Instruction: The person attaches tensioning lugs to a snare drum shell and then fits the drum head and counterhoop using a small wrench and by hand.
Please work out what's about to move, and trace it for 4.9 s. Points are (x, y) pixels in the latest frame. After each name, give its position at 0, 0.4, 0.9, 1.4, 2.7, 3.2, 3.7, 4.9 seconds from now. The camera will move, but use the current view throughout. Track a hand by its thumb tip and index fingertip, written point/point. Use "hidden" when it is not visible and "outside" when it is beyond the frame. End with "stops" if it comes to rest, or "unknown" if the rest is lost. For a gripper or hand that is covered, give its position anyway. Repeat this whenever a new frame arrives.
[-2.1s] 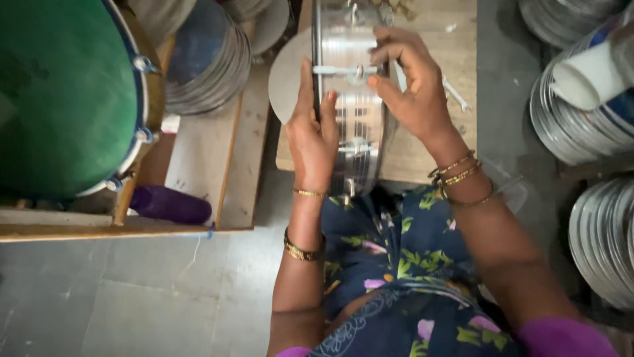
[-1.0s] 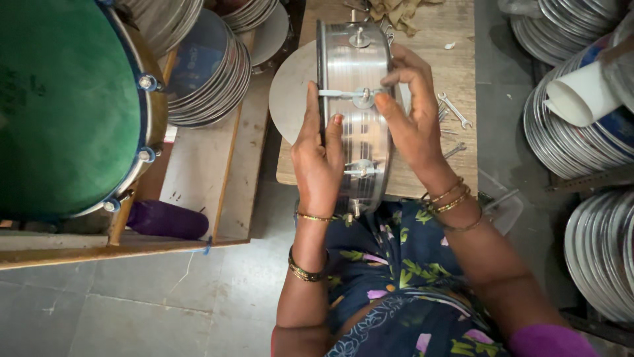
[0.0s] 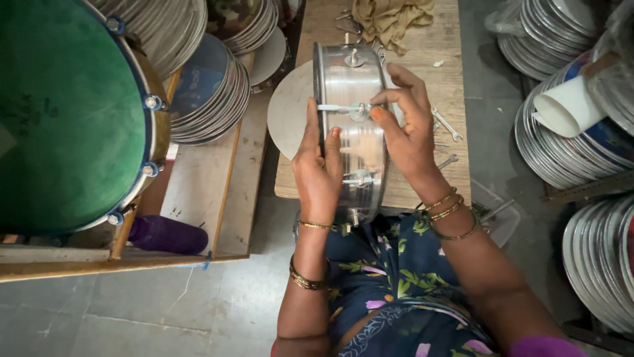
right hand: (371, 112)/(374, 103) (370, 109)/(370, 103) (369, 105)/(372, 100) (366, 112)/(373, 100) (371, 109)/(376, 100) (373, 103)/(374, 96) (369, 97)/(369, 94) (366, 110)/(373, 98)

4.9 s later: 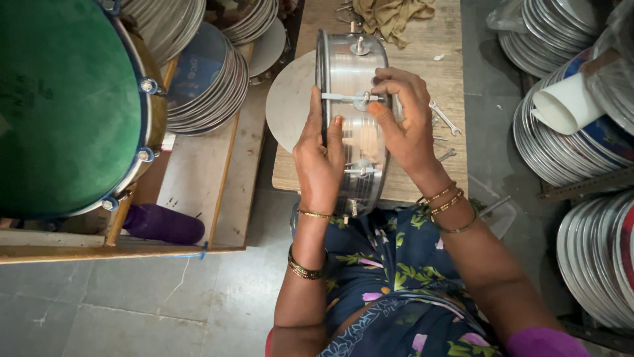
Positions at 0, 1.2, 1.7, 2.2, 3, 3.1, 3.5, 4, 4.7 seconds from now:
steel drum shell with head and hoop: (353, 122) (345, 124) (349, 146) (356, 156) (339, 164) (340, 166) (350, 171) (347, 174) (350, 182)
metal tension hook rod: (345, 97) (333, 99) (341, 163) (354, 198) (337, 223) (339, 223) (353, 223) (352, 221) (356, 225)
small metal nut: (373, 97) (360, 98) (367, 164) (372, 200) (353, 221) (354, 222) (369, 222) (368, 218) (372, 224)
left hand: (336, 120)/(313, 88) (323, 123)/(301, 91) (326, 136)/(305, 105) (331, 161)/(313, 124) (308, 188)/(288, 159) (310, 188)/(290, 160) (324, 187)/(307, 157) (324, 185)/(304, 150) (330, 188)/(308, 151)
right hand: (369, 106)/(377, 93) (360, 103)/(362, 94) (363, 165)/(366, 158) (368, 203)/(375, 195) (458, 154)/(457, 148) (447, 158)/(449, 154) (433, 159)/(438, 158) (435, 107)/(441, 79) (322, 141)/(287, 128)

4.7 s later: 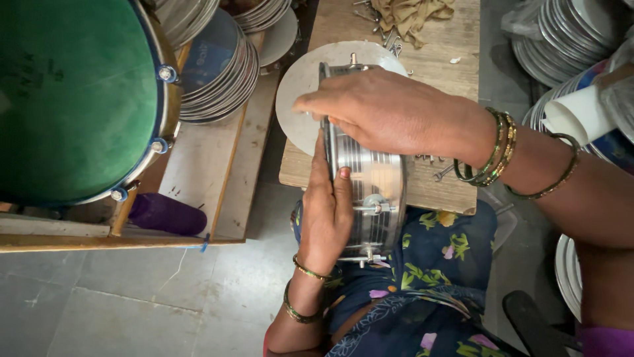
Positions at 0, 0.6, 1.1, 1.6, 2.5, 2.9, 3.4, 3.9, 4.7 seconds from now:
steel drum shell with head and hoop: (363, 164) (367, 167) (366, 165) (351, 148) (358, 150) (361, 153) (363, 158) stops
metal tension hook rod: (369, 209) (371, 209) (368, 207) (353, 205) (354, 204) (368, 205) (371, 208) stops
small metal nut: (385, 208) (387, 209) (384, 206) (369, 205) (371, 204) (383, 203) (386, 206) stops
metal tension hook rod: hidden hidden (340, 132) (334, 131) (336, 132) (349, 133) (355, 136) (359, 135) (362, 133)
small metal nut: hidden hidden hidden hidden (426, 144) (401, 132) stops
left hand: (342, 170)/(319, 131) (347, 172)/(322, 132) (341, 168)/(311, 127) (322, 168)/(292, 129) (326, 166)/(297, 129) (337, 167)/(308, 128) (342, 171)/(314, 134) (344, 171)/(317, 131) (345, 170)/(320, 129)
right hand: (336, 120)/(298, 105) (345, 134)/(315, 124) (361, 139)/(334, 123) (483, 84)/(481, 65) (421, 143)/(421, 139) (403, 138)/(401, 126) (396, 137)/(394, 124) (399, 132)/(399, 120) (396, 131)/(396, 122)

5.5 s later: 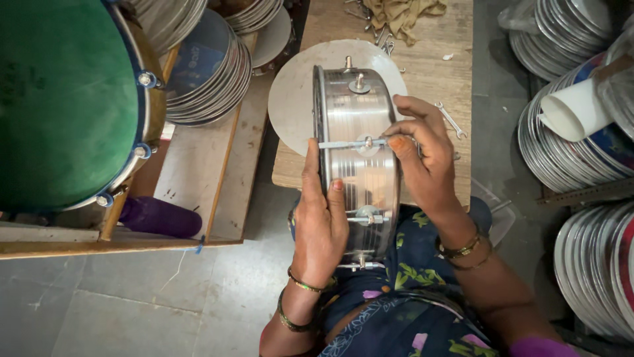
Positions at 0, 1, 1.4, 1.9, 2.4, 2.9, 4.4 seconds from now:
steel drum shell with head and hoop: (357, 167) (355, 168) (354, 170) (358, 176) (365, 185) (370, 196) (369, 197)
metal tension hook rod: (363, 219) (363, 221) (362, 224) (368, 240) (376, 268) (377, 293) (373, 294)
small metal nut: (378, 218) (380, 220) (379, 223) (384, 240) (393, 268) (393, 293) (390, 293)
metal tension hook rod: (350, 145) (349, 147) (349, 150) (355, 168) (366, 201) (371, 234) (370, 238)
small metal nut: (387, 142) (386, 144) (382, 145) (389, 164) (402, 196) (401, 232) (400, 236)
left hand: (333, 182)/(307, 142) (334, 185)/(305, 145) (335, 187)/(306, 148) (340, 206)/(312, 165) (349, 238)/(321, 196) (355, 266)/(329, 222) (352, 269)/(326, 229)
right hand: (389, 139)/(388, 133) (386, 143)/(386, 135) (383, 145)/(382, 138) (389, 168)/(391, 153) (405, 196)/(408, 183) (407, 207)/(436, 154) (409, 236)/(427, 192)

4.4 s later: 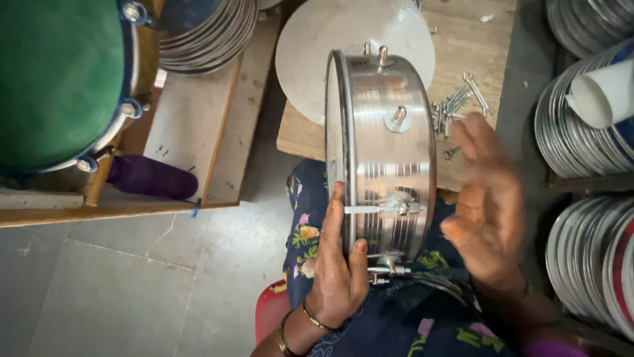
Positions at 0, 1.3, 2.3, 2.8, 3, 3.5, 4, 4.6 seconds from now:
steel drum shell with head and hoop: (381, 164) (381, 165) (384, 166) (381, 168) (383, 166) (381, 166) (358, 184) (318, 187)
metal tension hook rod: (381, 270) (382, 272) (383, 272) (383, 275) (385, 267) (382, 270) (364, 292) (333, 301)
small metal nut: (400, 270) (400, 272) (402, 272) (401, 275) (404, 268) (403, 270) (388, 289) (354, 299)
metal tension hook rod: (380, 209) (380, 211) (382, 211) (375, 212) (376, 199) (372, 205) (352, 236) (299, 265)
small metal nut: (414, 208) (414, 210) (415, 211) (410, 210) (411, 196) (407, 203) (378, 232) (321, 261)
left hand: (358, 241)/(331, 199) (359, 243)/(334, 201) (361, 244)/(335, 201) (354, 245)/(330, 201) (357, 234)/(331, 190) (354, 238)/(329, 189) (340, 177)/(314, 128) (278, 214)/(256, 171)
right hand: (429, 212)/(458, 163) (407, 217)/(416, 198) (408, 216)/(416, 202) (408, 214)/(413, 200) (403, 208)/(412, 187) (408, 206)/(411, 197) (375, 238)/(383, 225) (403, 143)/(390, 141)

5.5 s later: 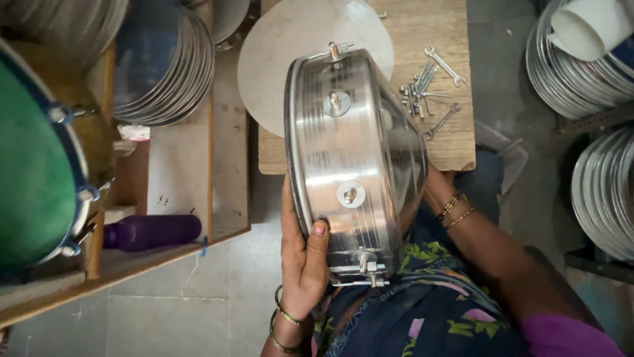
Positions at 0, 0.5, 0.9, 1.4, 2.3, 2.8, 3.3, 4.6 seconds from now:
steel drum shell with head and hoop: (352, 167) (355, 161) (359, 162) (356, 167) (375, 180) (372, 181) (376, 180) (335, 168)
metal tension hook rod: (353, 269) (365, 270) (366, 263) (365, 259) (378, 269) (379, 273) (382, 276) (345, 265)
small metal nut: (372, 267) (384, 268) (384, 261) (384, 256) (396, 269) (396, 274) (399, 278) (363, 261)
metal tension hook rod: hidden hidden hidden (415, 120) (424, 136) (354, 186) (350, 199) (308, 191)
left hand: (320, 221)/(292, 177) (329, 229)/(299, 191) (329, 219)/(303, 180) (330, 213)/(309, 171) (353, 218)/(320, 167) (361, 221)/(331, 173) (366, 224)/(318, 173) (302, 221)/(262, 186)
right hand: (397, 147)/(387, 148) (437, 95)/(436, 89) (422, 100)/(421, 98) (425, 117)/(421, 116) (416, 151)/(405, 100) (368, 216)/(325, 171) (369, 224)/(331, 168) (409, 123)/(404, 115)

